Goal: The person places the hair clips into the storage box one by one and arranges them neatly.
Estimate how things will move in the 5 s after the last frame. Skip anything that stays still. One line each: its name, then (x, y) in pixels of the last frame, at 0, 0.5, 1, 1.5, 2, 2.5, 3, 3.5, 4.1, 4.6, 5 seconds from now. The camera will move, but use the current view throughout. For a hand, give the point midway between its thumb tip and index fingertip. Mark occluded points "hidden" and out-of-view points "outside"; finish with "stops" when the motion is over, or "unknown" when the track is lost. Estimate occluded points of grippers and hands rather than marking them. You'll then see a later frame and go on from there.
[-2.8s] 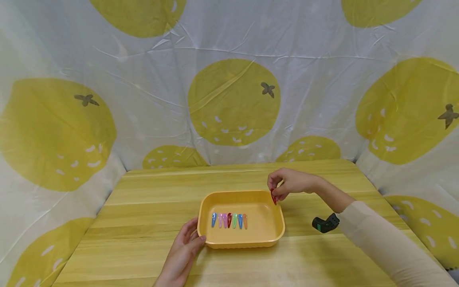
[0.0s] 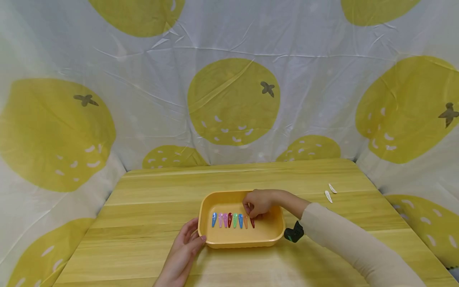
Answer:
right hand: (247, 217) (246, 218) (248, 218) (253, 210) (260, 203) (274, 196) (289, 192) (304, 191) (323, 197) stops

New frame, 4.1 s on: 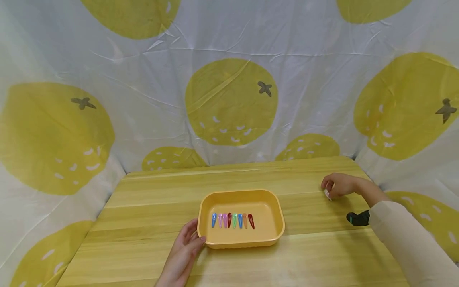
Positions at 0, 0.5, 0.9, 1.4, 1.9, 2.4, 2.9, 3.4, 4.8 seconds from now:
white hair clip: (328, 195) (327, 192) (327, 193) (325, 194) (319, 193) (308, 189) (293, 190) (278, 196) (256, 219)
right hand: (322, 195) (322, 195) (321, 194) (317, 193) (314, 190) (303, 187) (288, 188) (272, 194) (251, 215)

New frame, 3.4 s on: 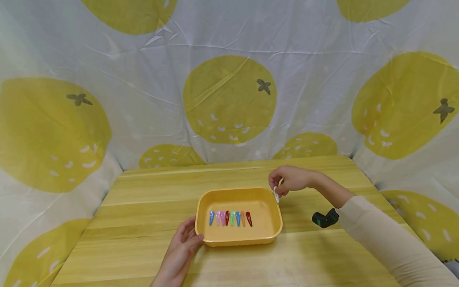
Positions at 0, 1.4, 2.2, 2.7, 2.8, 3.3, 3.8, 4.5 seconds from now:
white hair clip: (276, 195) (254, 217) stops
right hand: (271, 192) (249, 213) (249, 216) (248, 216) (248, 216) (249, 214) (249, 209) (259, 197)

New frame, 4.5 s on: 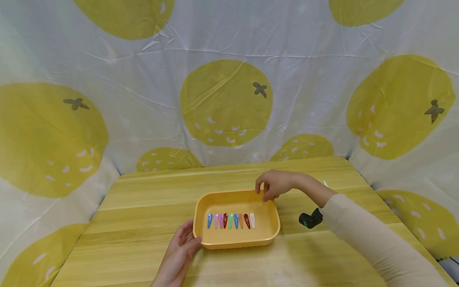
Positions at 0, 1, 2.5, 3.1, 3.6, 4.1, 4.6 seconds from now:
white hair clip: (326, 183) (326, 183) (323, 182) (322, 185) (322, 182) (311, 177) (298, 181)
right hand: (256, 198) (287, 183) (322, 185) (323, 186) (320, 181) (310, 176) (297, 179)

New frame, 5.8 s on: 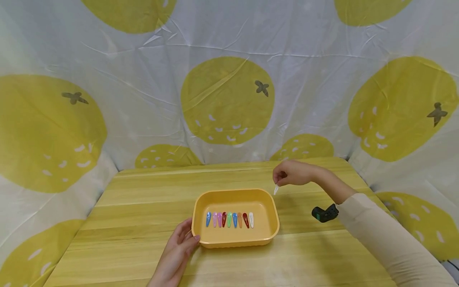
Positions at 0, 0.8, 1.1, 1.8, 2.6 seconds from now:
white hair clip: (276, 189) (261, 202) (258, 207) (256, 217) (258, 222)
right hand: (273, 186) (257, 198) (254, 203) (251, 213) (252, 218)

